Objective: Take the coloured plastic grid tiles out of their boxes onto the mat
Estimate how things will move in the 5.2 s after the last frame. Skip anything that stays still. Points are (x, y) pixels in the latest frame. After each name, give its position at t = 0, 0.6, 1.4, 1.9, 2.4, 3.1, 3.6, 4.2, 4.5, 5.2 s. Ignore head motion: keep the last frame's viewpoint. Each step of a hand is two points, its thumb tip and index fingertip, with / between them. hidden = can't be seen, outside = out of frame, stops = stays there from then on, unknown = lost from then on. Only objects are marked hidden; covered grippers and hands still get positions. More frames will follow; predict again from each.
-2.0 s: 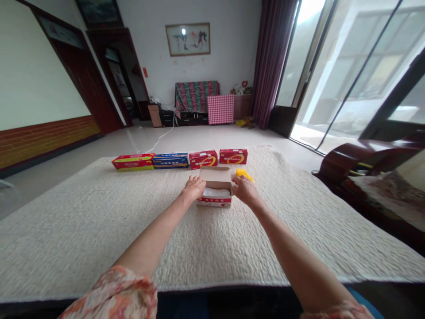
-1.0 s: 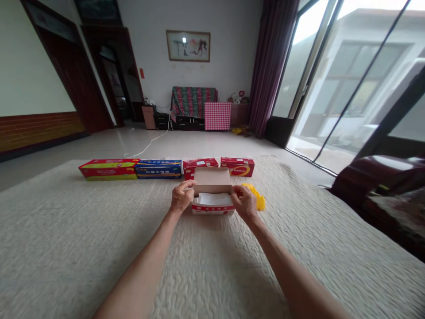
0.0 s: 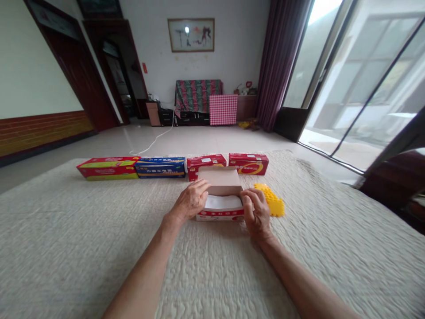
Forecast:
open red and white cardboard box: (220, 201) (216, 202) (215, 201) stops
solid yellow plastic tile: (277, 207) (277, 207) (277, 207) (277, 207) (277, 207) (277, 207) (277, 207) (276, 207) (275, 207) (260, 220)
left hand: (207, 191)/(214, 187) (209, 185)/(218, 188) (207, 181)/(213, 182) (206, 183)/(213, 184) (196, 181)/(202, 180) (183, 185)/(190, 181) (198, 187)/(207, 183) (200, 186)/(205, 187) stops
right hand: (247, 197)/(240, 195) (244, 201)/(238, 198) (242, 203)/(237, 198) (241, 203)/(237, 197) (241, 202)/(236, 197) (242, 203)/(237, 197) (236, 206)/(233, 196) (255, 198)/(251, 187) (265, 204)/(273, 189) (255, 221)/(254, 211)

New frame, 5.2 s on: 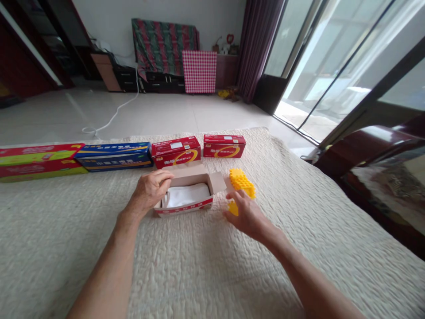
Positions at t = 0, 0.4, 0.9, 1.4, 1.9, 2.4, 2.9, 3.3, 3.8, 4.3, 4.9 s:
open red and white cardboard box: (185, 194) (186, 193) (179, 198) (182, 196) (185, 195) (183, 195) (185, 194) (184, 194) (188, 194) (176, 203) (179, 200)
solid yellow plastic tile: (234, 207) (233, 213) (182, 190) (177, 196) (177, 196) (177, 196) (177, 196) (177, 196) (177, 196) hidden hidden
yellow tile with arched opening: hidden hidden hidden hidden (248, 194) (247, 191) (245, 191) (234, 212) (229, 201) (175, 194) (173, 197)
left hand: (169, 180)/(176, 179) (165, 177)/(173, 175) (162, 174)/(172, 172) stops
right hand: (229, 210)/(228, 200) (236, 220)/(227, 208) (182, 197)/(175, 185) (186, 188)/(182, 180) (252, 185)/(250, 181) (242, 193)/(248, 184) (241, 198)/(241, 188) (234, 221)/(230, 205) (234, 210)/(224, 192) (178, 197)/(175, 185) (178, 198)/(182, 205)

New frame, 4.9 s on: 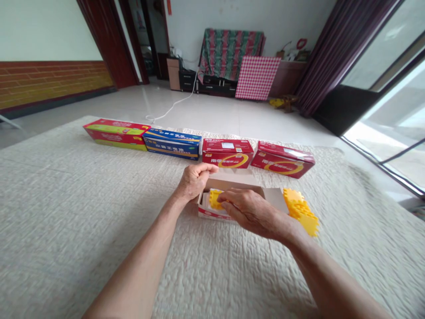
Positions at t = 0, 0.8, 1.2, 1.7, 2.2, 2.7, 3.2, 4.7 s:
open red and white cardboard box: (219, 205) (219, 206) (218, 206) (226, 201) (223, 200) (223, 200) (225, 199) (230, 200)
solid yellow plastic tile: (307, 225) (307, 225) (307, 225) (307, 225) (305, 225) (306, 227) (288, 245) (241, 204)
right hand: (224, 203)/(225, 213) (225, 203)/(231, 215) (223, 201)/(229, 214) (322, 205)/(315, 204) (302, 232)/(300, 214) (320, 229)/(310, 227) (292, 259)/(282, 237) (282, 190)/(278, 181)

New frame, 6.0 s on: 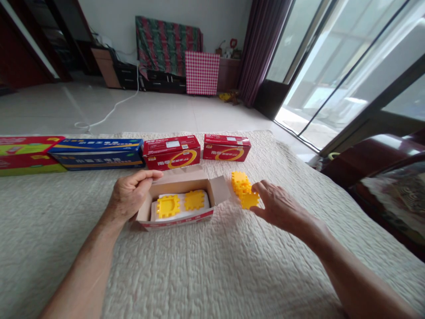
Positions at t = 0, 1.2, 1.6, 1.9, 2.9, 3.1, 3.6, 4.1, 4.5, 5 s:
solid yellow plastic tile: (249, 200) (239, 220) (207, 192) (198, 193) (191, 200) stops
right hand: (254, 204)/(252, 194) (248, 228)/(233, 210) (211, 203)/(204, 184) (203, 201)/(193, 187) (198, 207)/(206, 219) (189, 218)/(200, 216) (185, 235)/(198, 218) (195, 218)/(204, 206) (255, 188)/(249, 176) (251, 190)/(253, 186)

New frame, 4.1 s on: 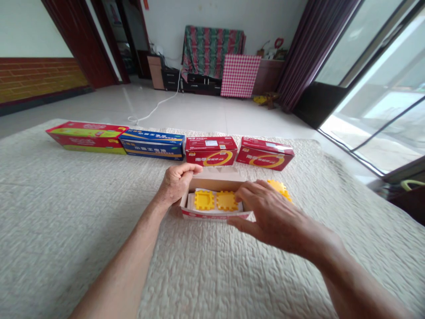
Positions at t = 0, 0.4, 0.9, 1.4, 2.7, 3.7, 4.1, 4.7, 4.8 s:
yellow tile with arched opening: (285, 206) (285, 206) (286, 208) (289, 212) (221, 193) (204, 202) stops
right hand: (231, 218)/(241, 209) (297, 203)/(290, 188) (290, 204)/(292, 200) (297, 212)/(291, 210) (228, 201)/(220, 188) (277, 169)/(275, 171) (271, 195)/(281, 186) (270, 198)/(279, 192) (273, 197)/(282, 191)

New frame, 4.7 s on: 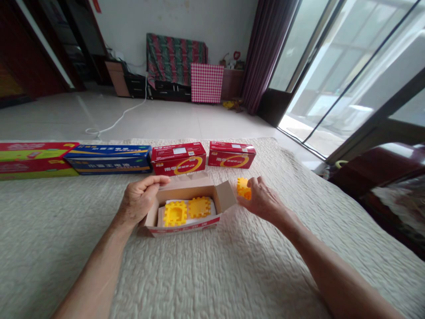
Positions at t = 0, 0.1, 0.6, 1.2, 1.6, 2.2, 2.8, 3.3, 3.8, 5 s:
yellow tile with arched opening: (246, 195) (246, 195) (237, 216) (247, 188) (204, 201) (199, 208) stops
solid yellow plastic tile: (243, 183) (243, 183) (243, 183) (243, 183) (243, 183) (243, 183) (246, 190) (245, 191) (248, 204) (252, 185)
right hand: (240, 195)/(248, 188) (243, 194)/(250, 187) (236, 225)/(234, 203) (246, 197)/(241, 178) (208, 212)/(200, 195) (245, 182)/(239, 168) (247, 199)/(238, 181) (251, 193)/(240, 181) (253, 195)/(245, 182) (253, 193)/(250, 173)

